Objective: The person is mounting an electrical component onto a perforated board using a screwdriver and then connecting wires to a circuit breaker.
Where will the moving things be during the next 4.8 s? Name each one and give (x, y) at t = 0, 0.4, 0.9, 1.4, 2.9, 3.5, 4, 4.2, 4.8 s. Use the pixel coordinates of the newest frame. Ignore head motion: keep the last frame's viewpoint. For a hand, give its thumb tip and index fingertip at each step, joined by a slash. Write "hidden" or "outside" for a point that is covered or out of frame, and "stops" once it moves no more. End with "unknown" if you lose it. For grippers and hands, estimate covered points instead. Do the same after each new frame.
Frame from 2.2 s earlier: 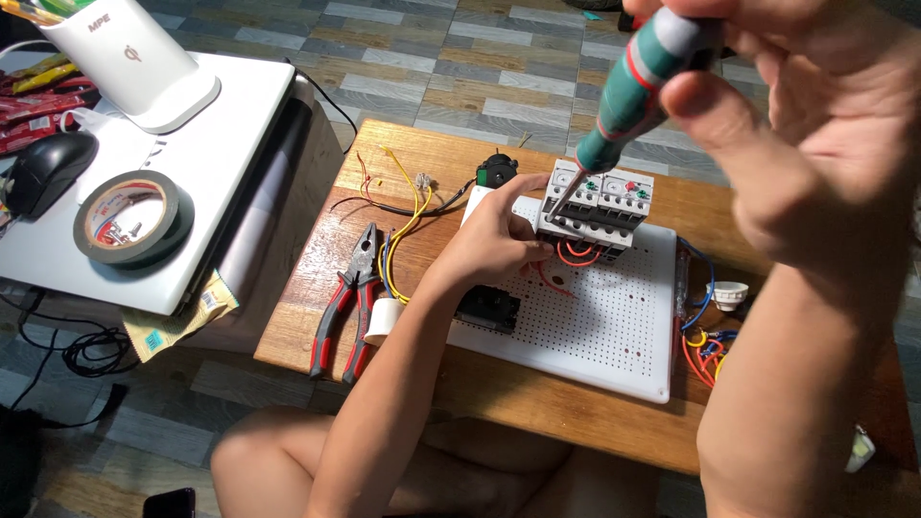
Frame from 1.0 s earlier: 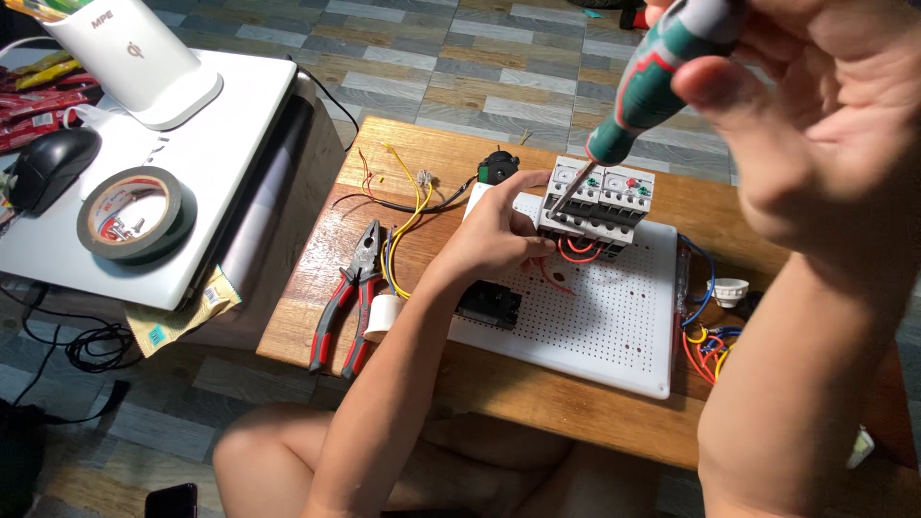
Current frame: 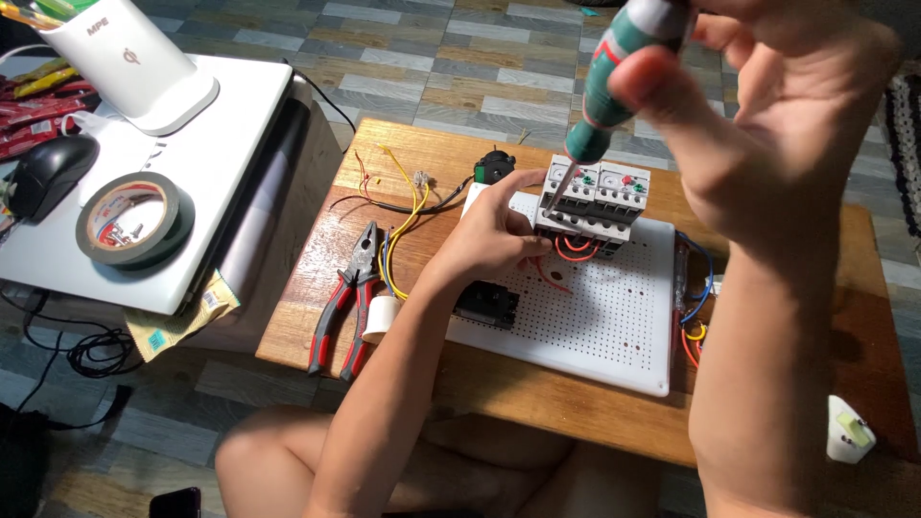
green and red screwdriver: (600, 115) (614, 113) (625, 103) (621, 110) (610, 115) (612, 109) (617, 114) (611, 112) (609, 110)
right hand: (621, 72)/(646, 23) (657, 71)/outside (686, 37)/outside (626, 63)/outside (607, 71)/(668, 7) (659, 68)/outside (677, 69)/outside (635, 81)/(672, 20) (614, 67)/(672, 4)

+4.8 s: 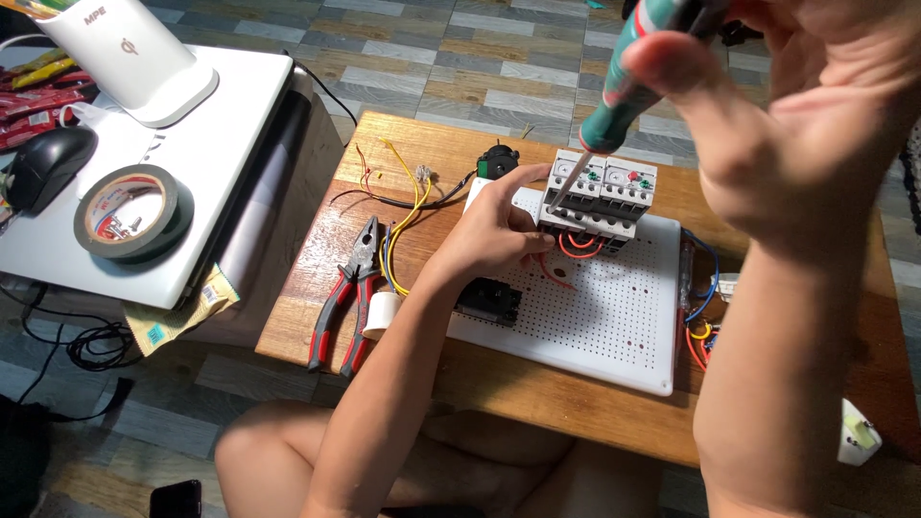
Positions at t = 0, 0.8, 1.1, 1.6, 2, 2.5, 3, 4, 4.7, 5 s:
right hand: (623, 62)/outside (601, 63)/outside (623, 30)/outside (634, 9)/(675, 8) (630, 46)/outside (647, 10)/outside (598, 34)/outside (678, 17)/outside (660, 42)/outside (639, 51)/outside

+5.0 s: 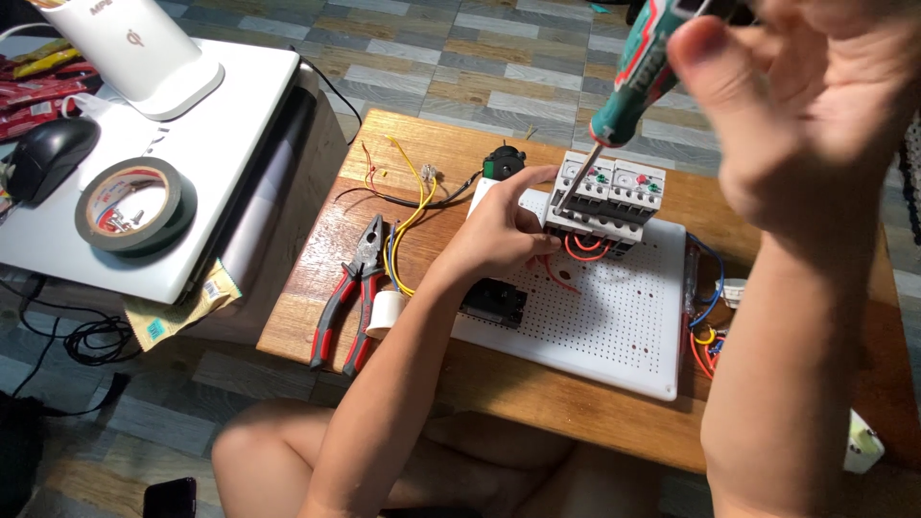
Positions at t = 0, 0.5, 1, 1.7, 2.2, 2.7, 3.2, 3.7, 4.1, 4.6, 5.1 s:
green and red screwdriver: (627, 102) (634, 98) (640, 108) (640, 101) (633, 103) (639, 110) (644, 112) (630, 107) stops
right hand: (657, 50)/outside (676, 19)/outside (665, 30)/outside (647, 10)/outside (663, 43)/outside (686, 27)/outside (637, 32)/outside (657, 41)/outside (626, 58)/outside (677, 14)/outside (658, 36)/(671, 1)

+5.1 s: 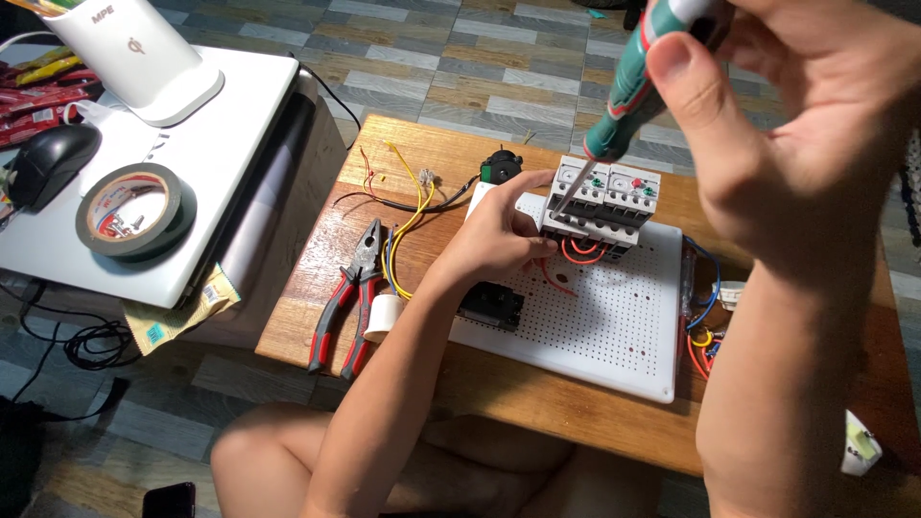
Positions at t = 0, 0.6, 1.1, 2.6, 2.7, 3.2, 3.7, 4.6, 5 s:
right hand: (650, 42)/(662, 8) (627, 26)/outside (590, 40)/(659, 5) (649, 1)/outside (650, 3)/outside (644, 10)/(686, 4) (627, 51)/outside (603, 18)/(676, 25) (624, 45)/(645, 23)

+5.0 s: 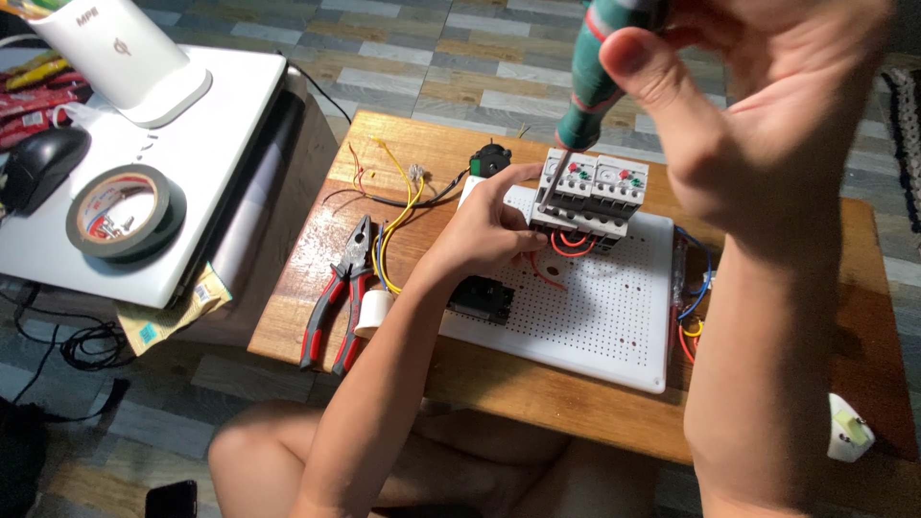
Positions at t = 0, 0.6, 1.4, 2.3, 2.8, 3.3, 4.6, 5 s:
green and red screwdriver: (589, 104) (589, 103) (580, 106) (576, 112) (572, 109) hidden (752, 102) (740, 104)
left hand: (534, 245)/(545, 171) (535, 247)/(546, 173) (536, 246)/(545, 175) (534, 247)/(546, 174) (534, 248)/(546, 172) (534, 245)/(523, 170) (596, 251)/(581, 262) (584, 252)/(585, 259)
right hand: (597, 34)/(617, 11) (560, 72)/(617, 23) (570, 62)/outside (587, 46)/(611, 13) (568, 27)/(608, 27) unknown

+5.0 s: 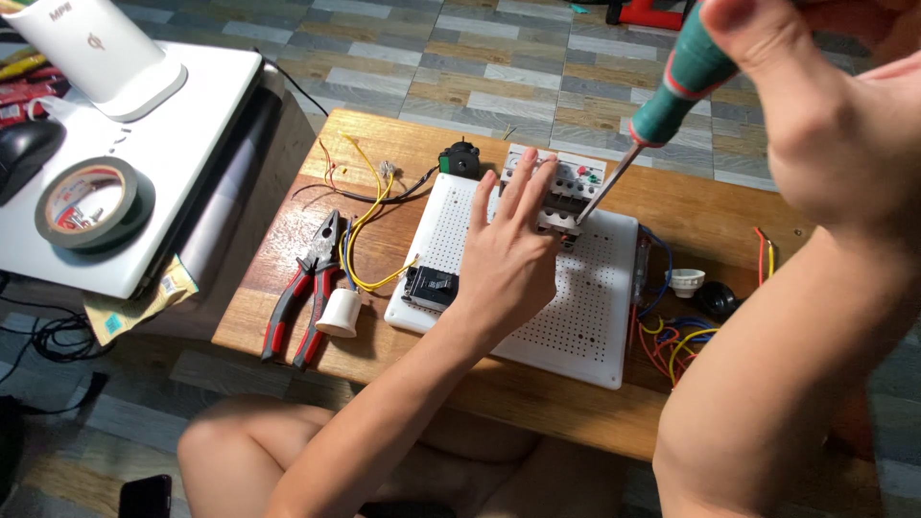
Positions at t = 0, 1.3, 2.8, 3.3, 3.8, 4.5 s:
green and red screwdriver: (672, 99) (661, 114) hidden hidden (645, 105) (649, 109)
left hand: (546, 247)/(547, 254) (549, 234)/(552, 240) (555, 229)/(550, 237) (551, 226)/(553, 227) (564, 229)/(556, 235) (561, 226)/(555, 240)
right hand: outside (695, 41)/(660, 22) unknown

